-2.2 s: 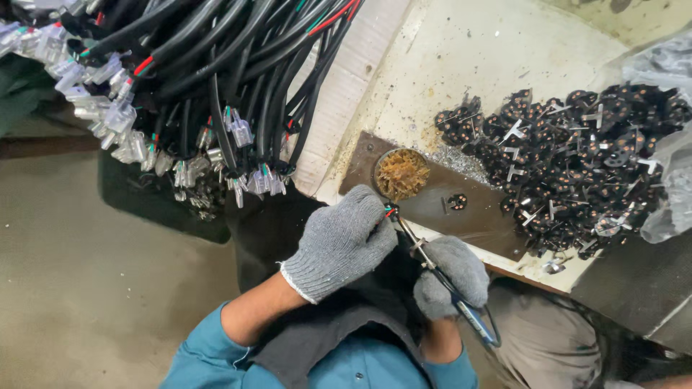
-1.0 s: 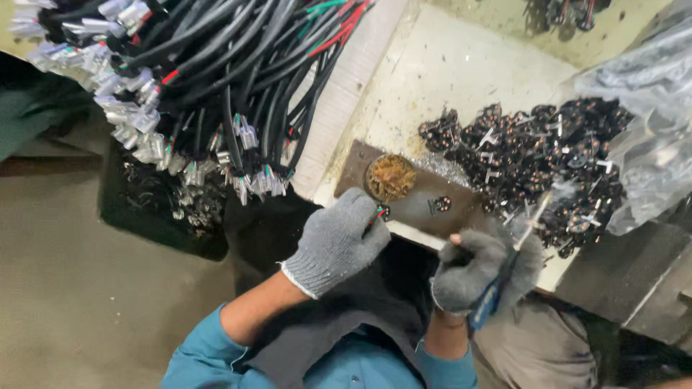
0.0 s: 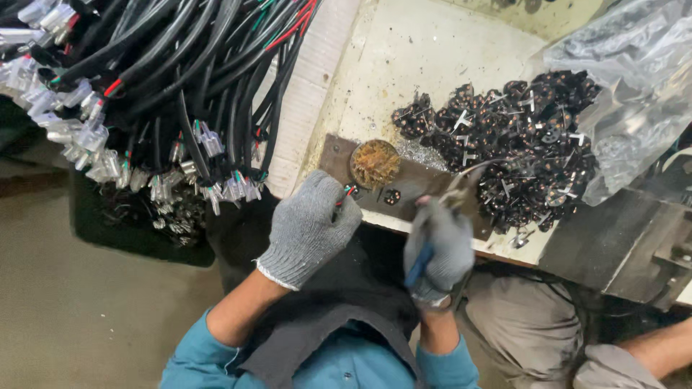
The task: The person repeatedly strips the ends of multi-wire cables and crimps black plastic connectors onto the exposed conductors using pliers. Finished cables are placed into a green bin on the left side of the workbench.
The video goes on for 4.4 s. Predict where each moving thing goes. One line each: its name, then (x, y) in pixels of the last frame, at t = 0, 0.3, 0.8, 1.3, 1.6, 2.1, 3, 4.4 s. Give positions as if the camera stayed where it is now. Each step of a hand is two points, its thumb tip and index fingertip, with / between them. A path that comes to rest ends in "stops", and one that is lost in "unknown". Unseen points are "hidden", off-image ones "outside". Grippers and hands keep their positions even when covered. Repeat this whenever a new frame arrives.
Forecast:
blue-handled soldering iron: (435, 236) (454, 237) (440, 229) (423, 226) (417, 227) (412, 224) (473, 265) (432, 246)
black cable with red and green wires: (346, 193) (344, 196) (347, 202) (349, 196) (346, 197) (390, 299) hidden hidden
black cable with red and green wires: hidden hidden hidden hidden hidden hidden (331, 217) (372, 234)
round black connector: hidden hidden hidden (440, 195) (419, 187) stops
left hand: (351, 201)/(337, 202) (350, 205)/(334, 206) (354, 211)/(338, 209) (351, 207)/(339, 206) (343, 206)/(331, 205) (318, 306)/(336, 288) (304, 220)/(300, 219) (368, 244)/(369, 239)
right hand: (425, 214)/(426, 205) (440, 218)/(444, 207) (418, 210)/(434, 199) (417, 204)/(416, 189) (408, 209)/(407, 196) (406, 214)/(404, 200) (440, 247)/(437, 250) (400, 256)/(422, 230)

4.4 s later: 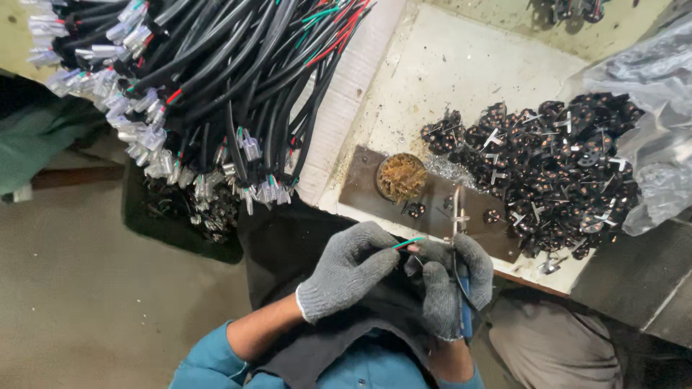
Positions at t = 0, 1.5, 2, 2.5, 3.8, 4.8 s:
blue-handled soldering iron: (462, 265) (455, 260) (497, 251) (450, 246) (445, 287) (460, 279)
black cable with red and green wires: (400, 246) (388, 255) (389, 242) (386, 203) (383, 230) (383, 229)
round black connector: (416, 210) (416, 210) (416, 210) (421, 209) (396, 208) (396, 210)
left hand: (395, 256)/(397, 251) (392, 264)/(384, 250) (384, 242)/(382, 237) (385, 210)/(378, 211) (394, 233)/(384, 227) (395, 231)/(386, 223)
right hand: (427, 272)/(452, 247) (411, 253)/(455, 225) (444, 243)/(496, 223) (427, 223)/(446, 214) (430, 270)/(435, 256) (446, 266)/(448, 249)

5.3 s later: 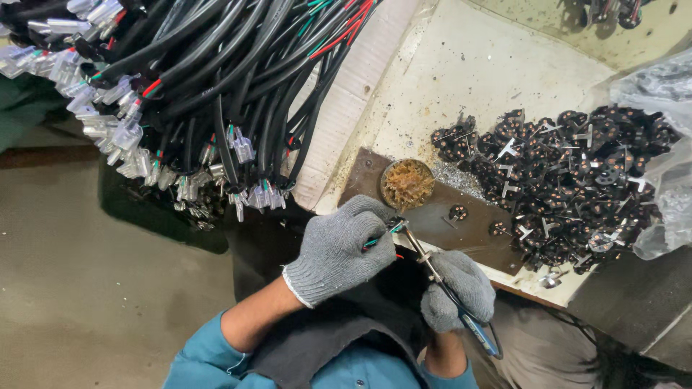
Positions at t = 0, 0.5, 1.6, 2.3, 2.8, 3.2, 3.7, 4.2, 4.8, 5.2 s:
blue-handled soldering iron: (449, 292) (439, 296) (442, 300) (458, 286) (457, 287) (440, 272) (444, 265) (531, 322) (490, 254) (441, 248)
black cable with red and green wires: (381, 237) (382, 239) (384, 240) (385, 238) (384, 234) (381, 222) (382, 222) (390, 226) (390, 229) (369, 226)
round black connector: (397, 224) (397, 224) (395, 225) (395, 224) (395, 224) (391, 219) (393, 220) (398, 222) (397, 224) (377, 220)
left hand: (395, 243)/(382, 234) (399, 246)/(382, 233) (399, 244)/(380, 236) (397, 246)/(382, 236) (396, 241)/(379, 234) (381, 232)/(364, 230) (385, 234)/(367, 232) (399, 233)/(379, 232) (399, 237)/(387, 230) (378, 233)/(361, 230)
right hand: (435, 279)/(437, 259) (428, 280)/(430, 264) (433, 277)/(432, 267) (441, 272)/(443, 255) (436, 270)/(438, 251) (423, 253)/(419, 237) (429, 258)/(427, 243) (503, 288)/(539, 299) (467, 226)/(481, 215) (434, 221)/(442, 215)

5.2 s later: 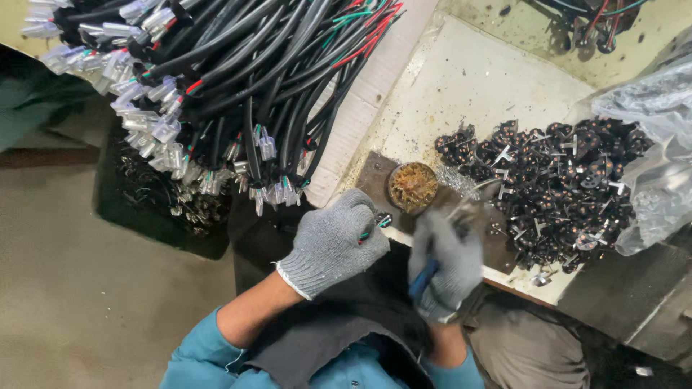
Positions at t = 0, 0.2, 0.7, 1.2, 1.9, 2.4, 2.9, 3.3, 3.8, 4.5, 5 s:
blue-handled soldering iron: (441, 249) (452, 251) (479, 284) (448, 297) (480, 283) (459, 266) (458, 263) (421, 256) (425, 260) (424, 257) (419, 258)
black cable with red and green wires: (374, 227) (374, 226) (389, 234) (396, 256) (401, 256) (390, 217) (386, 219) (392, 235) (398, 230) (392, 226) (392, 225)
round black connector: (384, 219) (384, 219) (399, 228) (404, 238) (403, 247) (396, 229) (398, 232) (400, 235) (403, 227) (394, 217) (398, 227)
left hand: (383, 233)/(366, 231) (385, 234)/(370, 228) (398, 247)/(377, 242) (392, 276)/(395, 258) (399, 267)/(395, 255) (397, 224)/(385, 222) (392, 227)/(380, 225) (392, 238)/(386, 236) (396, 241)/(394, 227) (390, 239)/(382, 229) (388, 234)/(387, 224)
right hand: (434, 224)/(442, 217) (442, 220)/(453, 216) (446, 270)/(448, 266) (419, 270)/(433, 265) (447, 260)/(486, 256) (431, 240)/(442, 241) (430, 243)/(440, 243) (383, 246)/(409, 232) (400, 238)/(415, 230) (404, 234)/(411, 228) (395, 238)/(408, 230)

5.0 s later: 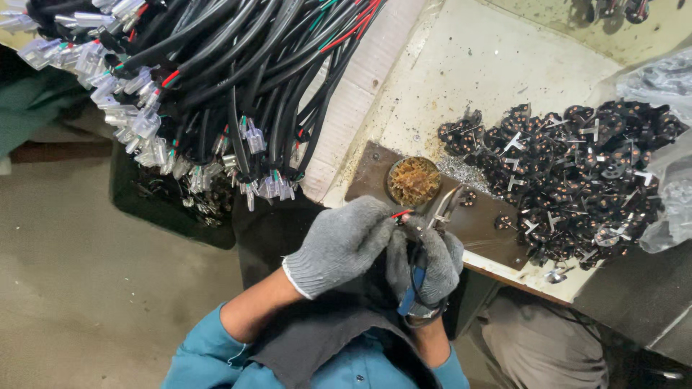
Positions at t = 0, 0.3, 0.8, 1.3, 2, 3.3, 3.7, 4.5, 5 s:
blue-handled soldering iron: (423, 252) (428, 253) (428, 254) (460, 284) (432, 288) (458, 283) (445, 289) (445, 286) (490, 278)
left hand: (389, 227)/(389, 217) (396, 233)/(382, 226) (401, 237)/(378, 231) (399, 234)/(382, 227) (402, 235)/(384, 235) (404, 235)/(382, 232) (404, 233)/(382, 230) (403, 230)/(382, 228) (398, 224)/(383, 219)
right hand: (398, 231)/(411, 222) (402, 228)/(411, 229) (403, 229)/(416, 228) (442, 266)/(436, 249) (424, 271)/(428, 259) (445, 274)/(443, 255) (429, 263)/(428, 257) (428, 265)/(425, 256) (488, 277)/(484, 248)

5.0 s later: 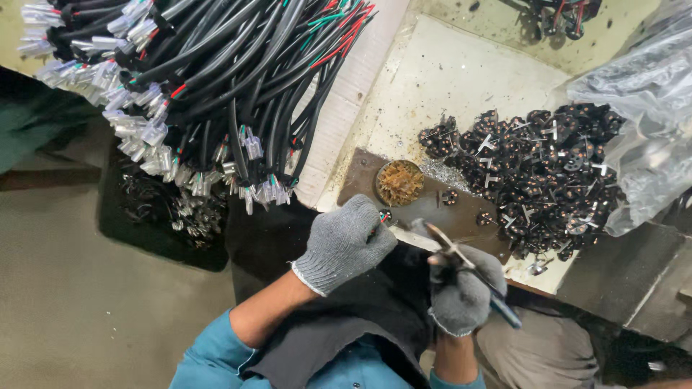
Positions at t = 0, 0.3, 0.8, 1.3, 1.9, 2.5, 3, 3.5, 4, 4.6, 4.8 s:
blue-handled soldering iron: (476, 273) (468, 255) (444, 245) (442, 250) (467, 255) (460, 258) (437, 241) (450, 234) (443, 247) (448, 233) (461, 254)
black cable with red and green wires: (381, 219) (380, 220) (370, 217) (368, 218) (370, 218) (372, 219) (372, 220) (374, 219) (356, 228) hidden hidden
round black connector: (449, 198) (449, 198) (443, 208) (428, 222) (407, 213) stops
round black connector: (483, 218) (483, 218) (483, 218) (483, 218) (463, 223) (444, 228) (425, 219) (436, 207) hidden hidden hidden
left hand: (387, 227)/(373, 224) (385, 227)/(376, 221) (375, 223)/(363, 220) (376, 224)/(361, 221) (378, 226)/(360, 225) (379, 227)/(362, 225) (379, 226)/(364, 224) (379, 225)/(361, 224) (345, 235)/(348, 221) unknown
right hand: (474, 272)/(468, 246) (466, 244)/(500, 229) (439, 220)/(446, 206) (423, 228)/(433, 222) (449, 235)/(461, 227) (432, 233)/(454, 229) (420, 230)/(435, 218) (435, 218)/(447, 210) (428, 223)/(434, 211) (441, 216)/(454, 202) (453, 227)/(462, 214)

